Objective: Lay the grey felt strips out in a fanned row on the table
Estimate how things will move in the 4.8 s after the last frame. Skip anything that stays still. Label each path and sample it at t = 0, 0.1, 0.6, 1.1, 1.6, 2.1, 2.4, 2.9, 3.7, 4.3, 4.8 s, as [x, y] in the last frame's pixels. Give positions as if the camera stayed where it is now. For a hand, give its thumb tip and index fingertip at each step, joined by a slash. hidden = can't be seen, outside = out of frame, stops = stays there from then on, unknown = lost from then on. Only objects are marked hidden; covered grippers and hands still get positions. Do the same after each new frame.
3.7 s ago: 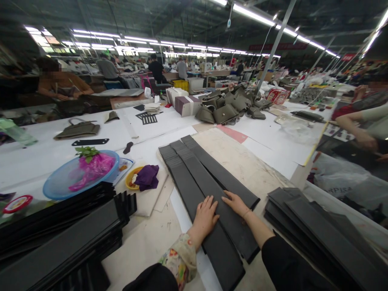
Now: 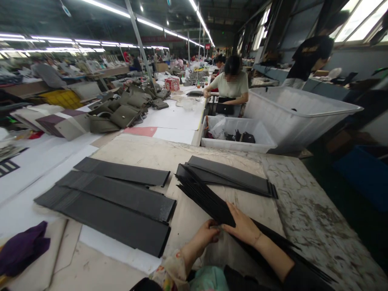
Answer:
stack of grey felt strips: [227, 217] [228, 217] [232, 215] outside outside [149, 289] outside outside outside outside outside
left hand: [220, 231]/[219, 226] [219, 233]/[220, 224] [198, 263]/[202, 247] outside outside/[136, 275] outside/[138, 274] outside/[140, 277] outside/[134, 289] outside outside outside
right hand: [222, 226]/[224, 202] [225, 234]/[226, 205] [233, 223]/[230, 197] outside/[154, 262] [226, 208]/[220, 196] [228, 204]/[217, 203] [224, 204]/[211, 205] [205, 207]/[199, 220] [208, 210]/[204, 222] [199, 223]/[199, 232] outside/[153, 274]

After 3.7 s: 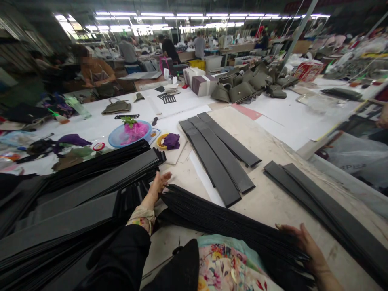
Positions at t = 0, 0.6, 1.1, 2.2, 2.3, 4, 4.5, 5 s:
stack of grey felt strips: [224, 226] [227, 227] [219, 217] [223, 209] [222, 208] [185, 190] [196, 182] [202, 188]
left hand: [159, 171]/[172, 173] [170, 180]/[174, 178] [197, 216]/[203, 193] [198, 209]/[201, 192] [198, 209]/[201, 192] [157, 179]/[187, 181] [172, 178]/[180, 169] [186, 172]/[175, 166]
right hand: [297, 222]/[281, 224] [287, 221]/[276, 226] [240, 237]/[233, 210] [235, 203]/[237, 190] [236, 193]/[239, 188] unknown

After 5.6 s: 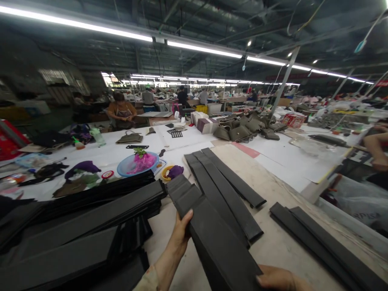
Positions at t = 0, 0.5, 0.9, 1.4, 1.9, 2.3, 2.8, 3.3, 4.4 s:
stack of grey felt strips: [215, 238] [218, 246] [212, 240] [212, 236] stops
left hand: [192, 211]/[189, 205] [193, 216]/[181, 211] [187, 222]/[177, 212] [189, 228]/[196, 216] [190, 228]/[196, 217] [189, 226]/[195, 215] [188, 226]/[195, 215] [193, 215]/[194, 215] [192, 216]/[192, 215]
right hand: [264, 288]/[232, 266] [247, 265]/[241, 242] [215, 257]/[217, 229] [218, 257]/[221, 230] [219, 260]/[222, 232] [221, 259]/[222, 232] [225, 264]/[226, 236] [223, 262]/[223, 234] [223, 262]/[223, 235]

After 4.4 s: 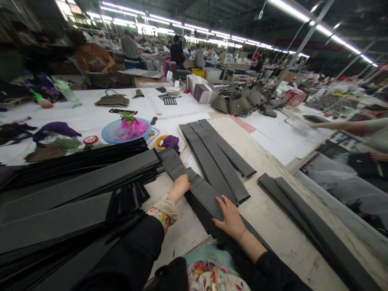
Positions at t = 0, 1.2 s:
left hand: [189, 183]/[189, 182] [214, 198]/[209, 203]
right hand: [216, 219]/[217, 199] [233, 210]/[232, 205]

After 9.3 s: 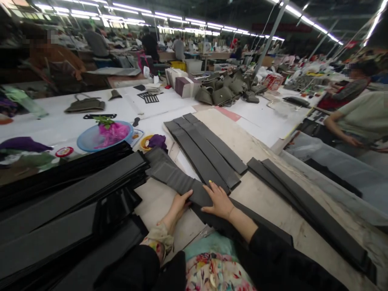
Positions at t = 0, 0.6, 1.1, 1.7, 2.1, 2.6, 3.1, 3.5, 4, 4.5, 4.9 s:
stack of grey felt strips: [203, 198] [198, 195] [197, 196] [196, 194] [194, 194] [191, 192] stops
left hand: [193, 190]/[188, 186] [184, 189]/[184, 187] [179, 187]/[182, 188] [176, 186]/[180, 188] [174, 186]/[179, 188] [171, 185]/[175, 187] [169, 183]/[174, 185] [173, 184]/[175, 185] [170, 182]/[173, 184] [168, 182]/[170, 183] [168, 181]/[170, 183]
right hand: [204, 211]/[204, 188] [200, 208]/[201, 187] [199, 207]/[200, 187] [199, 206]/[199, 187] [196, 204]/[196, 186] stops

